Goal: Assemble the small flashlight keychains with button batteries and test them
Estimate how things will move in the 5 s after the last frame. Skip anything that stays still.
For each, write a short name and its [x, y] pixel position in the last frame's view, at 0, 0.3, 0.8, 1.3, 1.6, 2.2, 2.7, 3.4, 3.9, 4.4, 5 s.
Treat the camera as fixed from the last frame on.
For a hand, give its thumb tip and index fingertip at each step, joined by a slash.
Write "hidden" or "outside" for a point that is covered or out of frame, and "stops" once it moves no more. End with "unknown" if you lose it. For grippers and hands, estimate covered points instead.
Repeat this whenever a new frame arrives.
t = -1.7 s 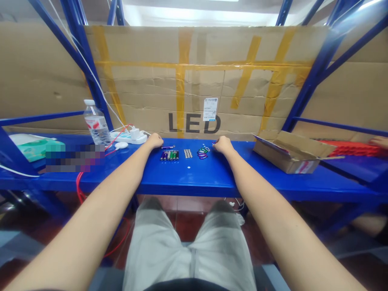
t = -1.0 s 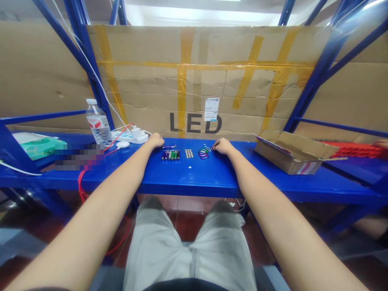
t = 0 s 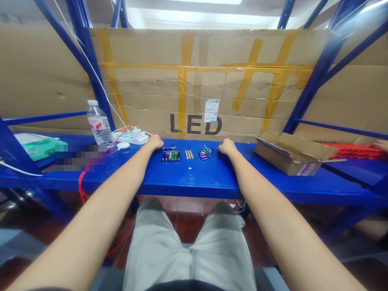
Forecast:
small purple flashlight: [168, 149] [168, 149] [168, 149] [168, 149] [169, 147] [185, 130] [198, 136] stops
left hand: [162, 146]/[162, 145] [162, 148]/[161, 146] [159, 148]/[160, 147] [162, 141]/[164, 142] [170, 147]/[170, 147] [185, 133]/[184, 132] [189, 141]/[191, 143] [182, 149]/[190, 151] [179, 150]/[188, 150] [177, 148]/[186, 149] [177, 146]/[183, 147]
right hand: [220, 149]/[219, 148] [220, 151]/[218, 151] [218, 151]/[218, 151] [218, 151]/[217, 152] [217, 147]/[215, 148] [201, 141]/[200, 140] [197, 141]/[197, 142] [200, 142]/[199, 142] stops

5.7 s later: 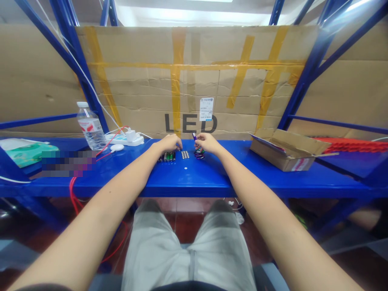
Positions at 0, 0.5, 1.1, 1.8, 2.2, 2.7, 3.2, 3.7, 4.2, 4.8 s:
left hand: [178, 148]/[182, 150] [178, 150]/[180, 151] [186, 138]/[185, 138] [193, 142]/[193, 140] [193, 142]/[194, 140] [193, 142]/[193, 142] [193, 141]/[194, 142] [193, 142]/[194, 143] [192, 138]/[191, 138] [192, 137]/[191, 138]
right hand: [196, 142]/[195, 141] [195, 142]/[195, 141] [197, 143]/[194, 140] [192, 144]/[192, 141] [192, 144]/[192, 141] [191, 144]/[193, 141] [194, 146]/[194, 141] [194, 145]/[192, 142] [193, 144]/[192, 140] [193, 132]/[196, 135]

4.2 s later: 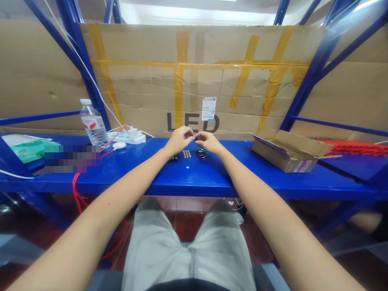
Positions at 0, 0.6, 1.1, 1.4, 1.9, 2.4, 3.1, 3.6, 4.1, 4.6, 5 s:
left hand: [194, 137]/[193, 138] [195, 136]/[193, 137] [192, 139]/[194, 138] [191, 141]/[196, 140] [192, 143]/[199, 143] [198, 142]/[200, 145] [199, 140]/[201, 141] [200, 141]/[203, 138] [194, 138]/[197, 137] [177, 146]/[182, 146] [178, 148]/[180, 149]
right hand: [195, 143]/[194, 139] [195, 131]/[199, 134] [194, 135]/[195, 134] [194, 131]/[197, 138] [194, 133]/[199, 140] [199, 139]/[199, 138] [197, 135]/[202, 137] [198, 136]/[203, 136] [196, 144]/[193, 141] [196, 146]/[196, 141] [196, 146]/[192, 144]

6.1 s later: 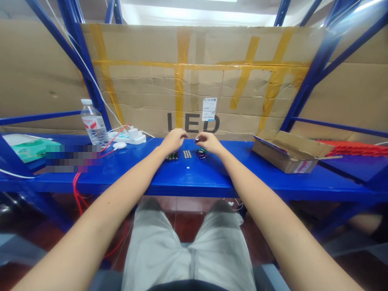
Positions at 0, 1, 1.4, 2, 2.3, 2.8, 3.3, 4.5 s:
left hand: [184, 137]/[188, 139] [178, 148]/[180, 149] [193, 140]/[194, 141] [193, 140]/[194, 139] [177, 138]/[181, 139] [174, 147]/[174, 147] [193, 138]/[196, 138] [193, 141]/[195, 137]

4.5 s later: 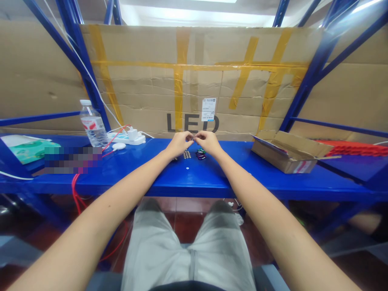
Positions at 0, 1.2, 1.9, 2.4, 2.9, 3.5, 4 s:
left hand: [193, 142]/[194, 138] [194, 138]/[194, 140] [194, 141]/[193, 141] [193, 139]/[193, 145] [194, 139]/[193, 141] [192, 138]/[194, 139] [193, 142]/[192, 146]

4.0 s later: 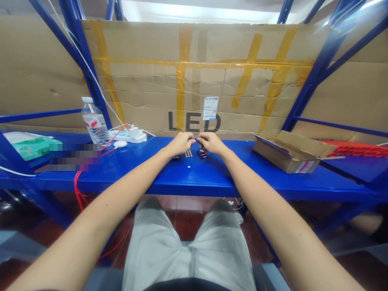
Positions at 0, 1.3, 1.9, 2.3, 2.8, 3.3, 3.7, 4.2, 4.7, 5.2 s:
small purple flashlight: [196, 140] [196, 138] [188, 135] [188, 135] [188, 136] [189, 137] [190, 138] [190, 138] [192, 140] [190, 136]
small keychain clip: hidden hidden hidden hidden [214, 140] [198, 137] stops
left hand: [195, 141]/[193, 145] [197, 138]/[198, 141] [194, 134]/[196, 136] [194, 135]/[195, 137] [194, 136]/[195, 137] [194, 138]/[196, 138] [195, 139]/[198, 138] [195, 139]/[198, 139] [194, 142]/[197, 140] [192, 139]/[195, 138]
right hand: [197, 139]/[200, 144] [198, 139]/[202, 142] [215, 146]/[211, 144] [214, 150]/[215, 151] [212, 143]/[212, 145] [199, 137]/[200, 139] [198, 139]/[199, 140] [198, 139]/[200, 140] [198, 141]/[198, 142] [200, 136]/[201, 139]

